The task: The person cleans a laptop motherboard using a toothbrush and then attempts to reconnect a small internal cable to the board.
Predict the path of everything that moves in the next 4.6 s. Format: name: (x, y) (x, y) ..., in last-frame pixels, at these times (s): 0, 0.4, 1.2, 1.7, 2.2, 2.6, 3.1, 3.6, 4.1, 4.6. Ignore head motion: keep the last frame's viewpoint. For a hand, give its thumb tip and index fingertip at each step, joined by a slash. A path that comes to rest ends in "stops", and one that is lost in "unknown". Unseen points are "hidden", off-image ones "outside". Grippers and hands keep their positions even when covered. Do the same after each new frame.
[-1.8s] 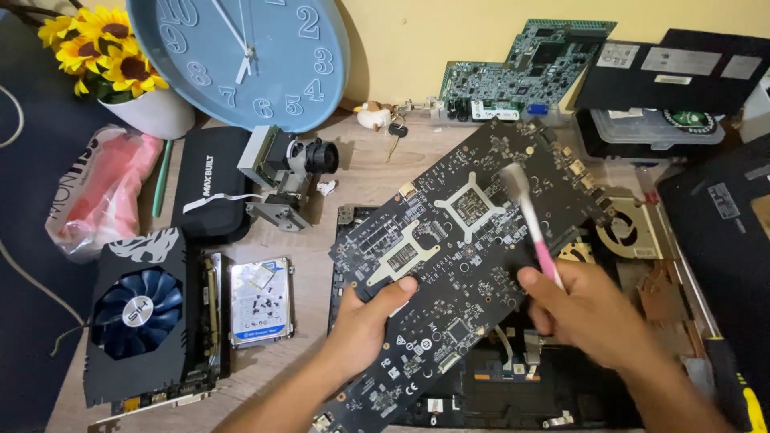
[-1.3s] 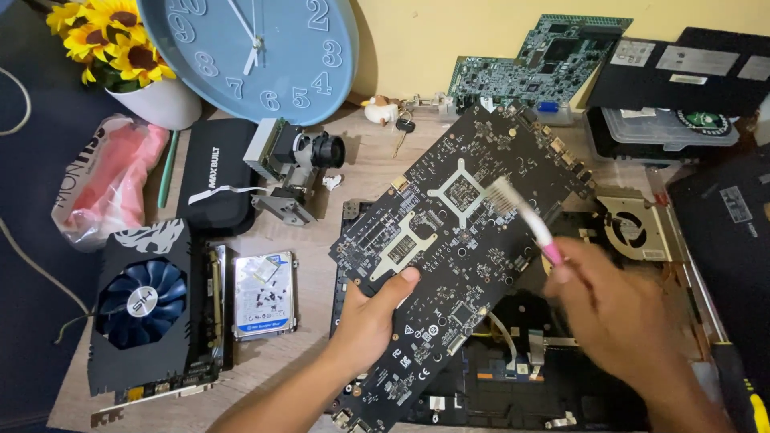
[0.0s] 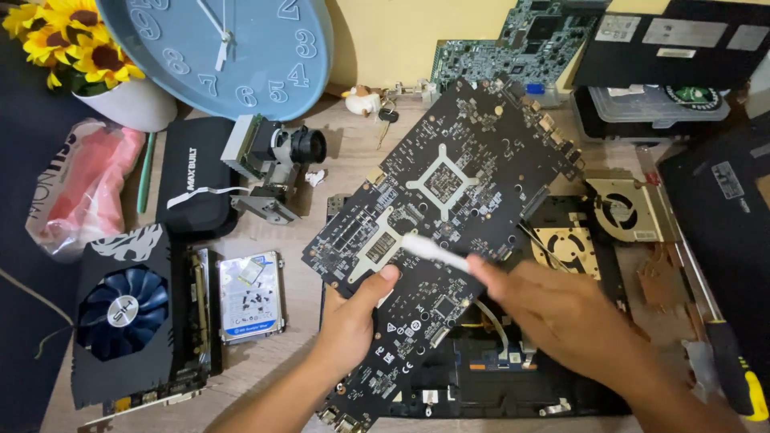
black laptop motherboard: (431, 226) (424, 220) (428, 222) (428, 224) (428, 222) (421, 214) (428, 217) (424, 216) (419, 212) (415, 211)
pink and white toothbrush: (463, 263) (461, 272) (447, 281) (461, 269) (457, 270) (442, 285) (459, 267) (431, 297) (459, 275) (446, 277)
left hand: (392, 266)/(400, 251) (383, 266)/(384, 242) (387, 272)/(386, 246) (383, 283)/(385, 269) (380, 299)/(371, 317) (374, 307)/(356, 322) (339, 281)/(356, 339) (341, 277)/(348, 332) (329, 268)/(375, 282) (333, 264)/(379, 252)
right hand: (506, 280)/(481, 255) (504, 282)/(479, 261) (490, 303)/(465, 267) (497, 298)/(476, 263) (490, 296)/(463, 270) (482, 306)/(454, 283) (495, 293)/(470, 269) (482, 304)/(447, 291) (494, 299)/(481, 270) (482, 293)/(465, 273)

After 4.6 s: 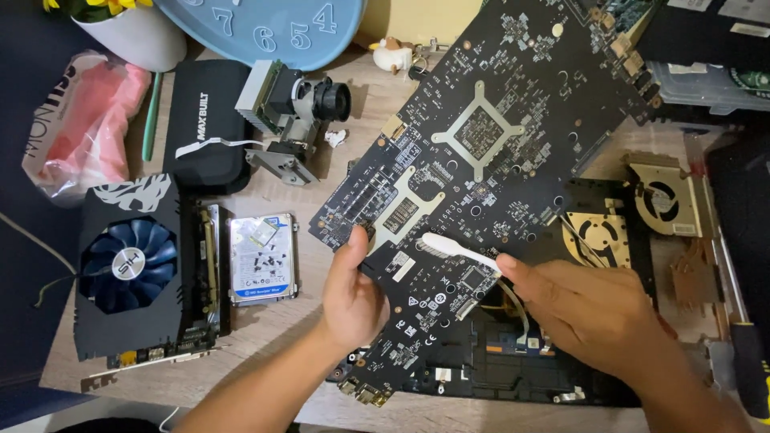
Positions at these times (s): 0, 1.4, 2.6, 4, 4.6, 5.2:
black laptop motherboard: (457, 185) (462, 190) (454, 198) (439, 199) (439, 200) (429, 181)
pink and white toothbrush: (485, 260) (470, 282) (567, 194) (561, 202) (533, 227) (612, 190)
left hand: (360, 236)/(412, 227) (371, 248)/(383, 293) (358, 261)/(356, 234) (347, 255)/(345, 230) (350, 257)/(346, 232) (329, 216)/(391, 220)
right hand: (521, 280)/(511, 259) (519, 282)/(485, 275) (584, 237)/(591, 211) (589, 239)/(585, 209) (568, 256)/(561, 227) (622, 231)/(619, 188)

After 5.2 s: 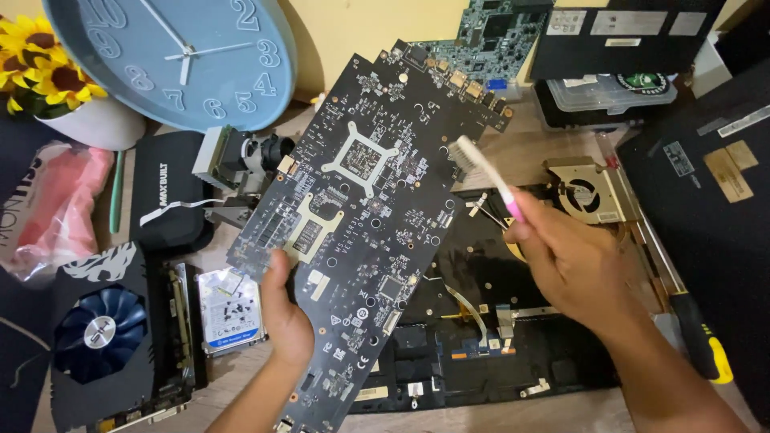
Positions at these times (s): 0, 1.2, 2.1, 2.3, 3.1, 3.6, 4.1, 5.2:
black laptop motherboard: (357, 209) (393, 239) (393, 249) (394, 255) (386, 236) (372, 237) (367, 237) (383, 246)
pink and white toothbrush: (505, 192) (531, 215) (527, 214) (527, 214) (549, 212) (554, 215) (555, 214) (544, 214)
left hand: (272, 252)/(330, 247) (314, 297)/(331, 292) (316, 328)/(316, 322) (315, 354)/(315, 337) (314, 306)/(316, 285) (308, 306)/(300, 285) (301, 309)/(295, 288) (296, 310)/(321, 310)
right hand: (520, 225)/(510, 190) (485, 257)/(483, 280) (487, 263)/(499, 269) (492, 267)/(501, 271) (495, 261)/(492, 267) (498, 262)/(488, 261) (499, 262)/(489, 262) (493, 258)/(495, 271)

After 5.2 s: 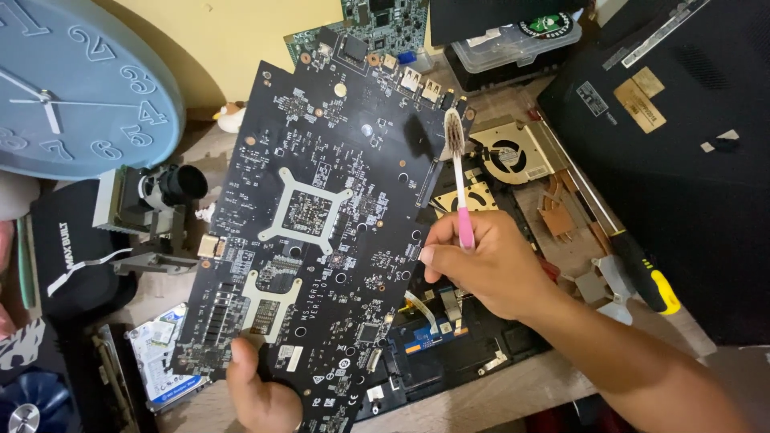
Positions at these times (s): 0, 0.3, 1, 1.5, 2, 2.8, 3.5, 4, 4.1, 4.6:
black laptop motherboard: (313, 262) (313, 263) (324, 266) (325, 265) (330, 259) (323, 251) (325, 251) (341, 261) (350, 273) (356, 283)
pink and white toothbrush: (462, 195) (461, 195) (454, 198) (463, 190) (461, 194) (469, 192) (470, 194) (473, 177) (476, 173) (490, 176)
left hand: (240, 350)/(273, 340) (245, 356)/(268, 342) (249, 361)/(290, 352) (270, 353)/(292, 380) (283, 353)/(299, 370) (257, 336)/(282, 322) (270, 347)/(263, 320) (152, 375)/(266, 284) (136, 348)/(288, 289) (297, 288)/(308, 259)
right hand: (421, 253)/(426, 265) (420, 253)/(430, 267) (432, 252)/(433, 273) (430, 249)/(441, 260) (433, 246)/(442, 265) (433, 247)/(445, 266) (429, 251)/(446, 266) (445, 237)/(459, 243) (449, 236)/(465, 237) (449, 237)/(445, 248)

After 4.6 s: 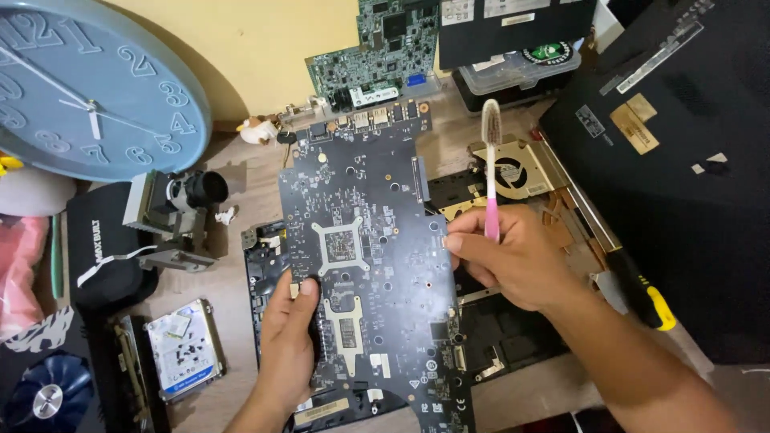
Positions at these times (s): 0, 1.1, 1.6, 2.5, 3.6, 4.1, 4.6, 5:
black laptop motherboard: (363, 279) (356, 271) (365, 263) (357, 263) (352, 268) stops
pink and white toothbrush: (491, 186) (457, 205) stops
left hand: (310, 281)/(320, 257) (306, 279)/(301, 252) (312, 285)/(303, 253) (308, 289)/(313, 266) stops
right hand: (450, 240)/(446, 249) (464, 243)/(451, 228) (464, 247)/(455, 226) (450, 236)/(444, 215) (446, 233)/(440, 226) (445, 232)/(437, 229) (440, 232)/(434, 226) (439, 235)/(443, 224)

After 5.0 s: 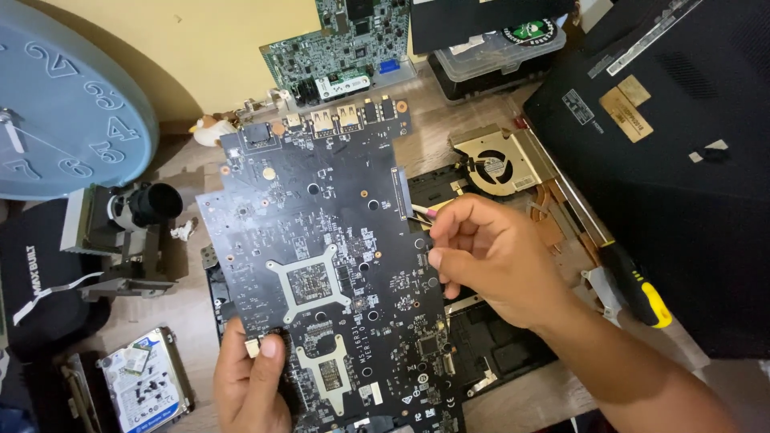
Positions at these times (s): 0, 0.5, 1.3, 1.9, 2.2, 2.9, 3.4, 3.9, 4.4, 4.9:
black laptop motherboard: (331, 298) (331, 292) (229, 272) (261, 267) (267, 271) (280, 277) stops
tiny white connector piece: hidden hidden (423, 266) hidden hidden (392, 248) (389, 265) stops
left hand: (275, 336)/(280, 305) (271, 327)/(275, 293) (150, 310)/(149, 268) (180, 307)/(188, 267) (196, 313)/(207, 268) (195, 306)/(212, 264) (199, 313)/(216, 272) stops
right hand: (428, 257)/(433, 244) (431, 252)/(425, 242) (438, 257)/(434, 261) (426, 238)/(426, 246) (402, 233)/(402, 234) (399, 250)/(395, 247) (395, 262)/(396, 226) (392, 260)/(396, 222) (389, 260)/(395, 226) (392, 255)/(389, 235)

